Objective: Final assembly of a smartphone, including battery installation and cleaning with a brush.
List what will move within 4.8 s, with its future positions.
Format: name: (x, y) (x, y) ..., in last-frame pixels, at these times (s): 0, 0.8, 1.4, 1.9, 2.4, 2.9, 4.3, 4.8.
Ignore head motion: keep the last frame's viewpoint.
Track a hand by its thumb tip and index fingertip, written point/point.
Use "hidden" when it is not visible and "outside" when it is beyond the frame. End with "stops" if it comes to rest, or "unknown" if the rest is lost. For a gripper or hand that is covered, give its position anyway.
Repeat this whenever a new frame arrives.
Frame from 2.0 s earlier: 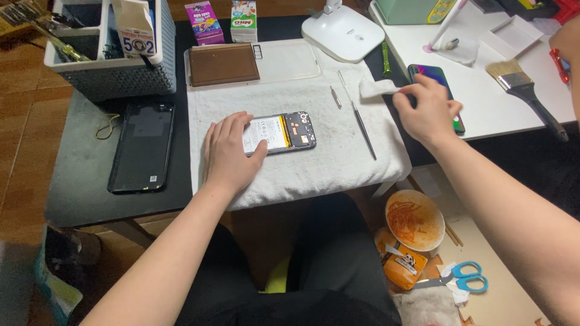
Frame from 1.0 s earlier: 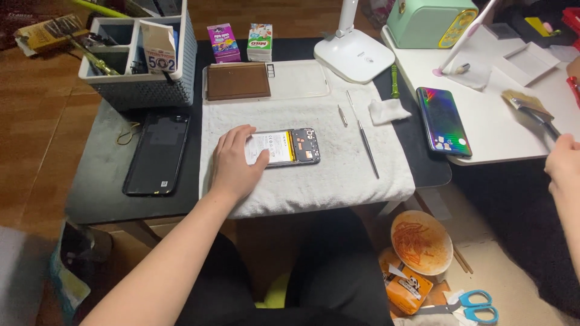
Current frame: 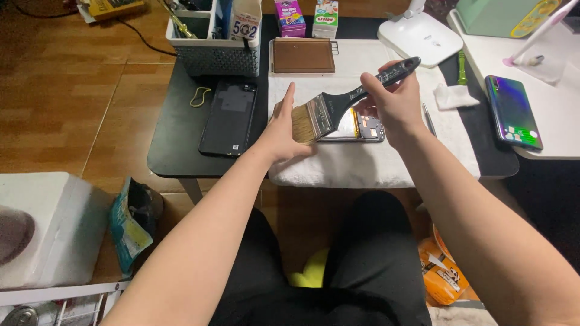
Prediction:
black-handled paintbrush: (344, 102) (351, 103) (329, 88) (313, 114) (330, 120) (332, 123) (333, 100) (342, 96)
opened smartphone with exposed battery: (343, 129) (332, 123) stops
left hand: (313, 154)/(293, 86) (299, 142)/(288, 87) (267, 87)/(282, 84) (262, 84)/(279, 86) (258, 83)/(277, 87) (264, 85)/(280, 89) (278, 87)/(278, 87) (281, 92)/(275, 85)
right hand: (369, 73)/(386, 69) (375, 78)/(379, 82) (358, 51)/(363, 51) (319, 121)/(310, 116) (333, 123)/(328, 117) (345, 129)/(337, 121) (363, 73)/(358, 84) (371, 71)/(368, 79)

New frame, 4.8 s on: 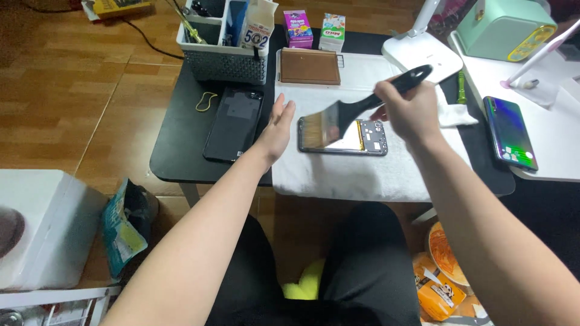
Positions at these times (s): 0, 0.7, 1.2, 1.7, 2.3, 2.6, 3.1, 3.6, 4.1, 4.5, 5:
black-handled paintbrush: (353, 110) (437, 82) (379, 99) (415, 99) (381, 109) (415, 102) (370, 120) (348, 116) (341, 99) (340, 106) (341, 81)
left hand: (289, 101)/(281, 94) (293, 101)/(283, 94) (290, 99)/(284, 95) (291, 100)/(285, 96) (287, 102)/(284, 100) (284, 104)/(282, 100) (283, 102)/(283, 99) (282, 104)/(286, 100) (280, 100)/(286, 100) (276, 99)/(283, 99) (272, 97)/(282, 99)
right hand: (379, 86)/(375, 93) (414, 57)/(401, 52) (396, 44)/(399, 44) (458, 16)/(430, 57) (407, 45)/(392, 88) (453, 28)/(430, 81) (395, 39)/(391, 86) (410, 27)/(385, 77) (386, 14)/(376, 59) (382, 33)/(371, 61) (343, 22)/(339, 67)

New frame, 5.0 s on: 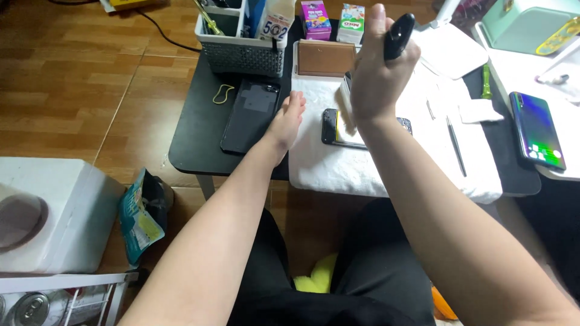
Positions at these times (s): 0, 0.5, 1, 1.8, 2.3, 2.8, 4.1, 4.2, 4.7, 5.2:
black-handled paintbrush: (367, 77) (381, 66) (345, 95) (378, 112) (390, 158) (432, 151) (417, 150) (397, 155) (444, 111) (415, 89)
opened smartphone with exposed battery: (353, 131) (353, 131) (353, 131) (353, 131) (353, 131) (372, 135) (364, 129) (359, 128) (361, 128) (364, 127)
left hand: (292, 92)/(301, 94) (293, 94)/(302, 96) (307, 96)/(307, 97) (292, 91)/(304, 98) (309, 108)/(306, 100) (341, 156)/(325, 96) (337, 153)/(321, 105) (338, 153)/(322, 107) stops
right hand: (373, 15)/(366, 62) (379, 21)/(376, 60) (336, 27)/(340, 62) (387, 112)/(378, 108) (392, 160)/(382, 161) (436, 162)/(422, 153) (406, 184)/(394, 164) (400, 196)/(388, 171) (480, 95)/(464, 107) (438, 56)/(439, 71)

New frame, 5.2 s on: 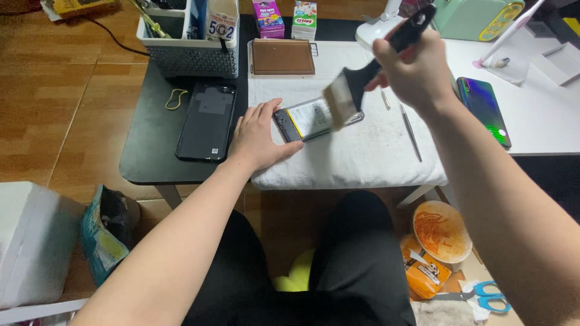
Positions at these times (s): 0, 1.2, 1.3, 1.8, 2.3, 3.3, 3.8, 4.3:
black-handled paintbrush: (361, 78) (368, 60) (361, 67) (316, 90) (292, 90) (304, 88) (316, 90) (200, 109)
black phone back cover: (207, 120) (207, 120) (207, 120) (207, 120) (207, 120) (207, 120) (210, 117) (212, 139)
left hand: (301, 144)/(282, 101) (300, 144)/(280, 102) (300, 144)/(280, 102) (300, 141)/(281, 100) (300, 145)/(277, 103) (302, 144)/(274, 92) (239, 142)/(193, 102) (200, 178)/(148, 118)
right hand: (378, 44)/(380, 58) (365, 37)/(370, 49) (359, 42)/(365, 53) (320, 57)/(328, 68) (280, 57)/(293, 67) (304, 50)/(316, 63) (317, 47)/(325, 62) (201, 65)/(210, 80)

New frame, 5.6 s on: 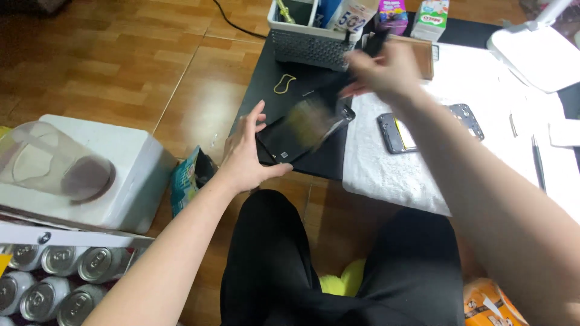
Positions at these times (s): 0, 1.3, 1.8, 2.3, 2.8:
black-handled paintbrush: (335, 91) (367, 80) (331, 112) (362, 98) (319, 130)
right hand: (349, 58)/(353, 63) (390, 52)/(391, 61) (359, 84)/(355, 91) (389, 84)/(389, 90) (355, 110)/(352, 115)

